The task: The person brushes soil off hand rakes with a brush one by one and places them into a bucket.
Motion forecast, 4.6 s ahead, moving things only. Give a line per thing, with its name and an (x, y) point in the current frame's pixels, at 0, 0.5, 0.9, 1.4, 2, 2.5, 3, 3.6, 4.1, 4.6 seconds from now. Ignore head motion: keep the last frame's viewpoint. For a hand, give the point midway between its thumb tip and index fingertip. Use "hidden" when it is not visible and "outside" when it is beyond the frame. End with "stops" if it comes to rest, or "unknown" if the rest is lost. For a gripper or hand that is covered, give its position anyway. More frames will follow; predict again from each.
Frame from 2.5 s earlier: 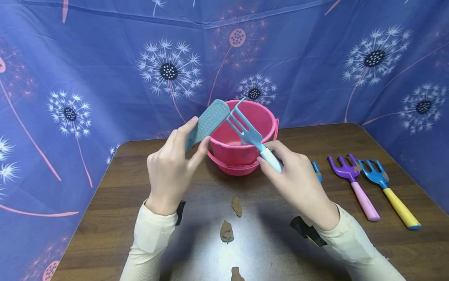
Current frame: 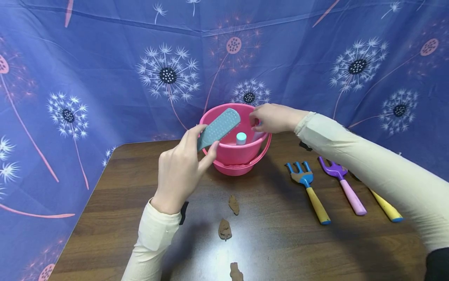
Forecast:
teal scrub brush: (218, 129) (219, 129) (221, 130) (221, 130) (222, 130) (226, 132) (229, 132) (226, 132) (238, 147) (235, 138)
blue hand rake with yellow handle: (308, 187) (308, 187) (308, 186) (308, 186) (325, 161) (279, 149) (260, 144) (268, 141) (273, 136) (269, 140)
left hand: (213, 136) (214, 136) (215, 137) (216, 137) (218, 137) (221, 139) (225, 140) (223, 139) (234, 150) (230, 143)
right hand: (258, 128) (288, 146) (316, 192) (316, 196) (335, 168) (289, 157) (269, 153) (274, 150) stops

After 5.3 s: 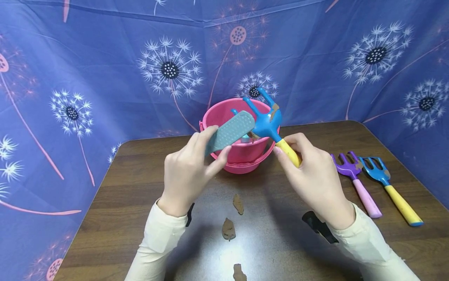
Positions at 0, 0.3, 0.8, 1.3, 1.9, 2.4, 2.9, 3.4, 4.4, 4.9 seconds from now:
teal scrub brush: (230, 131) (237, 138) (232, 132) (232, 132) (232, 132) (240, 141) (228, 129) (230, 131) (226, 130) (227, 133)
blue hand rake with yellow handle: (278, 139) (280, 138) (276, 142) (287, 134) (276, 141) (270, 144) (266, 147) (285, 134) (279, 141) (294, 133)
left hand: (226, 139) (233, 144) (227, 140) (228, 140) (227, 139) (235, 146) (224, 136) stops
right hand: (285, 147) (285, 147) (284, 148) (292, 143) (281, 148) (276, 152) (276, 154) (291, 141) (289, 145) (301, 136)

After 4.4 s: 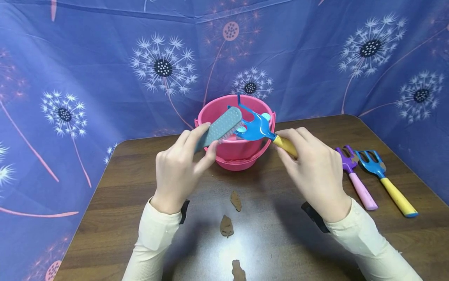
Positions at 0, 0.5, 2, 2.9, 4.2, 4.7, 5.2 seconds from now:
teal scrub brush: (220, 127) (220, 130) (218, 129) (222, 133) (228, 139) (231, 145) (231, 147)
blue hand rake with yellow handle: (274, 137) (288, 128) (263, 117) hidden (256, 131) stops
left hand: (216, 134) (215, 136) (212, 136) (216, 138) (218, 153) (220, 162) (219, 165)
right hand: (284, 141) (296, 131) (277, 121) (251, 134) (285, 137) (363, 169) unknown

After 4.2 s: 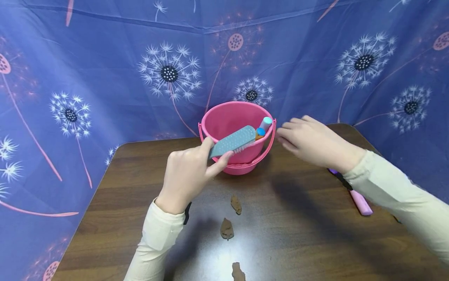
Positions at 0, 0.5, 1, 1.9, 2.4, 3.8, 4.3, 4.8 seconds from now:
purple hand rake with pink handle: (353, 191) (350, 178) (346, 170) (336, 150) (293, 148) (276, 150) (278, 148) (270, 154)
left hand: (224, 155) (225, 163) (224, 166) (232, 157) (232, 152) (236, 152) (231, 147) (236, 152)
right hand: (286, 141) (358, 174) unknown

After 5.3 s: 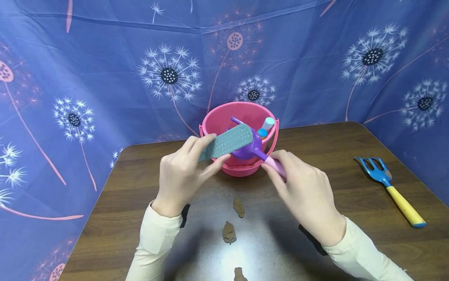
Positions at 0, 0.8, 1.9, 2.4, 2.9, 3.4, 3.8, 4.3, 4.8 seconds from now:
teal scrub brush: (227, 143) (217, 134) (243, 148) (248, 147) (234, 139) (241, 143) (232, 137) (219, 131) (217, 131)
purple hand rake with pink handle: (266, 158) (265, 157) (274, 147) (266, 150) (258, 155) (261, 152) (256, 155) (251, 157) (258, 113)
left hand: (225, 148) (218, 142) (238, 152) (249, 154) (239, 144) (243, 148) (238, 144) (226, 136) (223, 136)
right hand: (272, 165) (272, 164) (284, 154) (273, 159) (266, 164) (268, 162) (265, 164) (264, 164) (279, 115)

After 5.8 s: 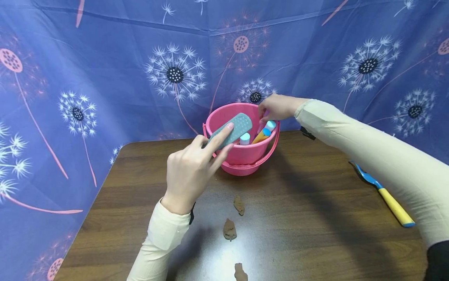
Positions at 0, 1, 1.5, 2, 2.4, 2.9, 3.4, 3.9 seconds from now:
teal scrub brush: (230, 132) (232, 134) (234, 135) (235, 135) (237, 135) (242, 138) (251, 142) (255, 143)
purple hand rake with pink handle: (262, 123) (272, 122) stops
blue hand rake with yellow handle: (380, 187) (382, 187) (382, 187) (383, 187) (358, 162) (303, 149) (290, 143) (299, 138)
left hand: (236, 137) (237, 140) (239, 140) (240, 140) (242, 140) (246, 143) (254, 149) (257, 149)
right hand: (266, 120) (340, 162) (394, 193) (396, 192) (364, 169) (302, 155) (285, 151) (294, 145)

